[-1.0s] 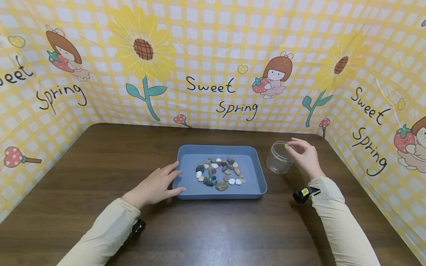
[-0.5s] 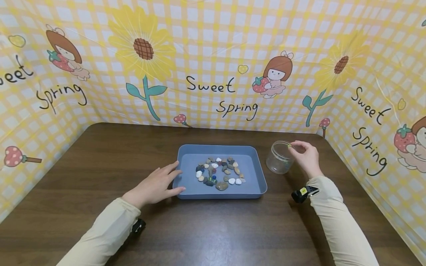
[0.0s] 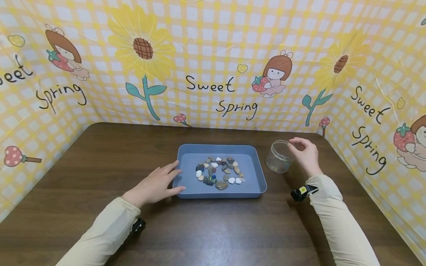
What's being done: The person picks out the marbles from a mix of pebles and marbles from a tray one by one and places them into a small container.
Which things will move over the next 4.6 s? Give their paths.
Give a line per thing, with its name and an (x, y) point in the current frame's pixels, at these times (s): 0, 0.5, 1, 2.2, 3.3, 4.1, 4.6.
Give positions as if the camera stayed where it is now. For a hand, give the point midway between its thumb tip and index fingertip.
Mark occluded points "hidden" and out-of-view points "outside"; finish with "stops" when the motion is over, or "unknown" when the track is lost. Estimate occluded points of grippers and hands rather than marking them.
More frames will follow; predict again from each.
yellow marble: (287, 157) (284, 170) stops
right hand: (281, 142) (266, 137) (245, 140) (214, 164) (209, 175) (209, 179) (209, 180)

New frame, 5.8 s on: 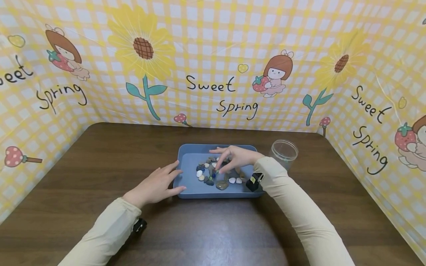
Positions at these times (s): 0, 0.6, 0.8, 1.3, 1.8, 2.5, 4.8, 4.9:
teal green marble: (217, 171) (222, 168) (224, 167) (231, 163) (237, 161) (249, 156) (284, 153) (284, 153)
right hand: (211, 171) (216, 168) (218, 167) (225, 163) (232, 161) (242, 157) (277, 152) (277, 152)

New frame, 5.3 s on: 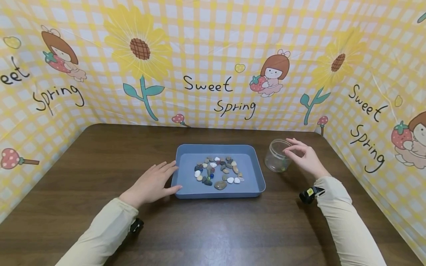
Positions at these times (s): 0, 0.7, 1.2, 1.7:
right hand: (277, 152) (260, 144) (243, 142) (228, 144)

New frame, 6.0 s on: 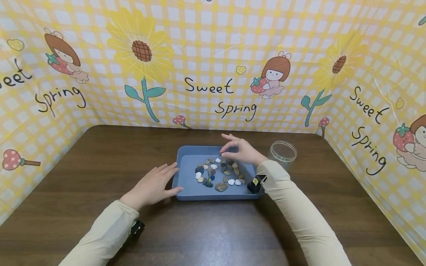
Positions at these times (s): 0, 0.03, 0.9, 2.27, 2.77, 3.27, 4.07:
dark red marble: (220, 154) (220, 154) (232, 150) (258, 149) (269, 150) (279, 151) (284, 154)
right hand: (215, 155) (215, 155) (226, 150) (252, 148) (262, 150) (272, 151) (277, 154)

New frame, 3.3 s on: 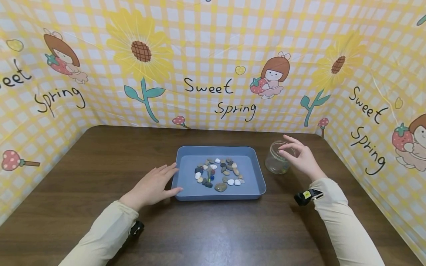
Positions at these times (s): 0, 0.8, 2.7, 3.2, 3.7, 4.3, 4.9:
right hand: (272, 151) (277, 154) (232, 146) (216, 152) (208, 158) (206, 168) (206, 172)

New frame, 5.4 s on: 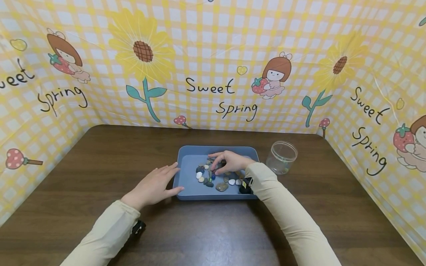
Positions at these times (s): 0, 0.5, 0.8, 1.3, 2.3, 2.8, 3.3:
reddish brown marble: (214, 172) (213, 171) (216, 168) (219, 165) (229, 161) (237, 159) (248, 156)
right hand: (207, 172) (207, 170) (209, 168) (213, 165) (222, 162) (230, 159) (240, 157)

